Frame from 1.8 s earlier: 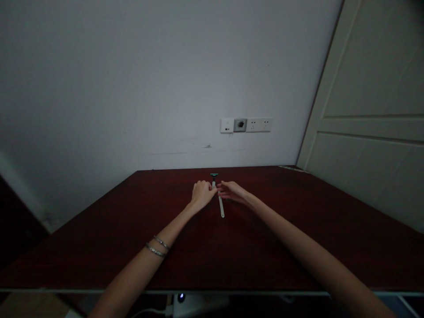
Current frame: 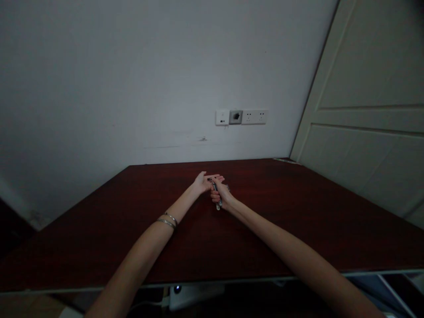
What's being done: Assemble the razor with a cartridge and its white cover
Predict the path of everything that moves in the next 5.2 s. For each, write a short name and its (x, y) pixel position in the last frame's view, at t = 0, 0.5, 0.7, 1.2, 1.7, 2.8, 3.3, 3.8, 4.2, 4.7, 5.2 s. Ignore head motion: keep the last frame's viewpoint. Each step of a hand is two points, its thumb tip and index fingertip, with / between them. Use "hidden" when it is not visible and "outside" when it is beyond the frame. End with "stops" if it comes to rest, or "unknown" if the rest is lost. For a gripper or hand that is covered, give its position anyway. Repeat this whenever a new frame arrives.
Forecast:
black and silver razor handle: (216, 189) (215, 191) (215, 192) (217, 191) (218, 188) (205, 175) (206, 174) (206, 177) (206, 178) stops
black razor cartridge: (209, 179) (209, 181) (208, 181) (201, 184) (203, 193) (203, 193) (203, 193) (203, 193) (203, 193) (203, 193) hidden
white toothbrush: (217, 200) (217, 200) (217, 200) (217, 200) (217, 200) (217, 200) (220, 189) (225, 168) (225, 172) (231, 171) (229, 169)
left hand: (208, 173)/(219, 175) (209, 174)/(219, 176) (208, 175)/(219, 177) (201, 174)/(209, 178) (198, 170)/(206, 177) (210, 173)/(209, 174) (211, 173)/(210, 175) (208, 181)/(211, 181) (208, 180)/(210, 180) (209, 180)/(210, 181) (213, 180)/(211, 182)
right hand: (213, 178)/(213, 188) (211, 179)/(213, 188) (211, 179)/(213, 189) (213, 178)/(213, 187) (215, 176)/(209, 184) (220, 179)/(220, 173) (218, 189)/(217, 182) (230, 173)/(224, 167) (230, 174)/(226, 169) (230, 174)/(226, 170) (232, 171)/(228, 167)

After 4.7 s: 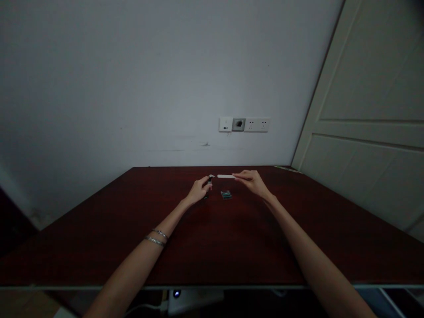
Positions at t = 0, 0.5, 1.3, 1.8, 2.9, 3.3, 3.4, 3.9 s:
white toothbrush: (234, 177) (232, 175) (234, 174) (226, 188) (217, 195) (222, 187) (219, 191) hidden
right hand: (233, 179)/(229, 175) (234, 176)/(230, 172) (233, 175)/(230, 175) (223, 184)/(222, 191) (215, 185)/(217, 193) (216, 185)/(218, 193) (214, 187)/(215, 195) unknown

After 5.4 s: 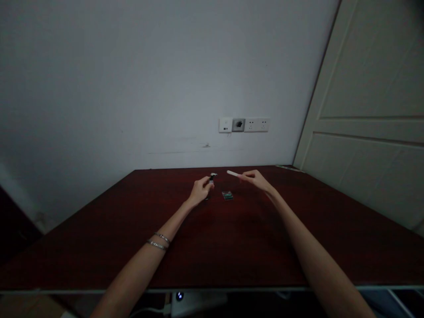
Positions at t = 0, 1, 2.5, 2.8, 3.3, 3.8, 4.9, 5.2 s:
white toothbrush: (242, 177) (237, 184) (228, 184) (222, 194) (222, 190) (220, 194) (226, 185) (225, 183)
right hand: (238, 177)/(240, 184) (233, 185)/(238, 192) (224, 175)/(223, 182) (218, 184)/(219, 192) (219, 181)/(219, 188) stops

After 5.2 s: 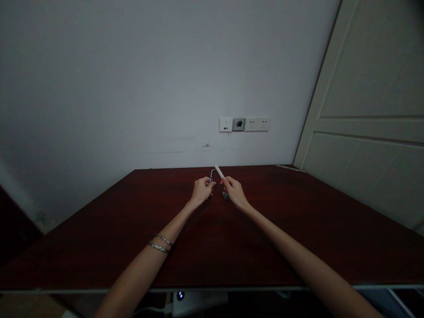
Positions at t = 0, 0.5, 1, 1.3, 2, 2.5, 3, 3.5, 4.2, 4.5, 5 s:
black and silver razor handle: (211, 181) (210, 181) (211, 180) (210, 180) (211, 182) (214, 186) (217, 190) (214, 185) (216, 186) (216, 187) (212, 183)
white toothbrush: (226, 183) (241, 179) (238, 187) (238, 186) (235, 185) (234, 181) (233, 182) (229, 190) (226, 194) (224, 198) (227, 187)
right hand: (223, 181)/(221, 188) (237, 174)/(235, 182) (232, 187)/(236, 195) (234, 186)/(238, 193) (232, 185)/(235, 191) (233, 180)/(232, 184) (232, 180)/(231, 183) (226, 181)/(224, 184) (221, 186)/(221, 193) (220, 189)/(220, 194) (225, 185)/(220, 187)

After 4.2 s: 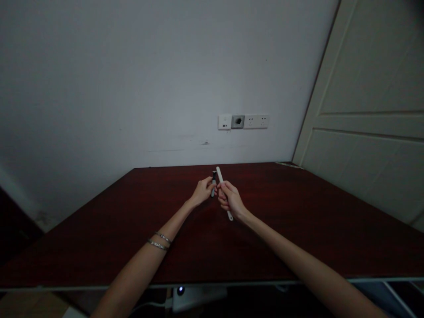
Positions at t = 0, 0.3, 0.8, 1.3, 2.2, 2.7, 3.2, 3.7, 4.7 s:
white toothbrush: (224, 192) (222, 195) (225, 185) (229, 177) (230, 185) (231, 185) (237, 192) (226, 206) (228, 205)
left hand: (216, 184)/(216, 186) (215, 184)/(216, 186) (214, 181)/(213, 183) (216, 183)/(215, 185) (212, 184)/(217, 181) (211, 183)/(217, 182) (212, 179)/(212, 178) (212, 181)/(212, 179) (216, 182)/(215, 181)
right hand: (219, 184)/(220, 190) (218, 187)/(218, 191) (223, 183)/(218, 184) (225, 175)/(224, 180) (227, 183)/(231, 193) (229, 183)/(234, 191) (234, 192)/(233, 194) (225, 207)/(220, 205) (227, 191)/(226, 191)

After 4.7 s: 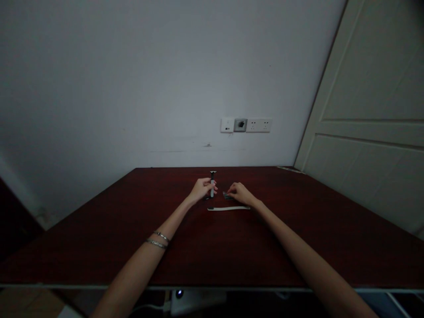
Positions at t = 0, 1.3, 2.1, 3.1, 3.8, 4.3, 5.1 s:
razor cartridge with green strip: (227, 194) (226, 185) (221, 184) (224, 174) (222, 174) stops
left hand: (217, 184)/(216, 184) (218, 184)/(218, 182) (220, 183)/(218, 181) (216, 180)/(215, 178) (222, 192)/(217, 189) (224, 192)/(219, 190) (225, 192)/(220, 195)
right hand: (228, 194)/(227, 194) (228, 185)/(227, 186) (225, 187)/(222, 183) (227, 173)/(225, 174) (227, 174)/(224, 174) stops

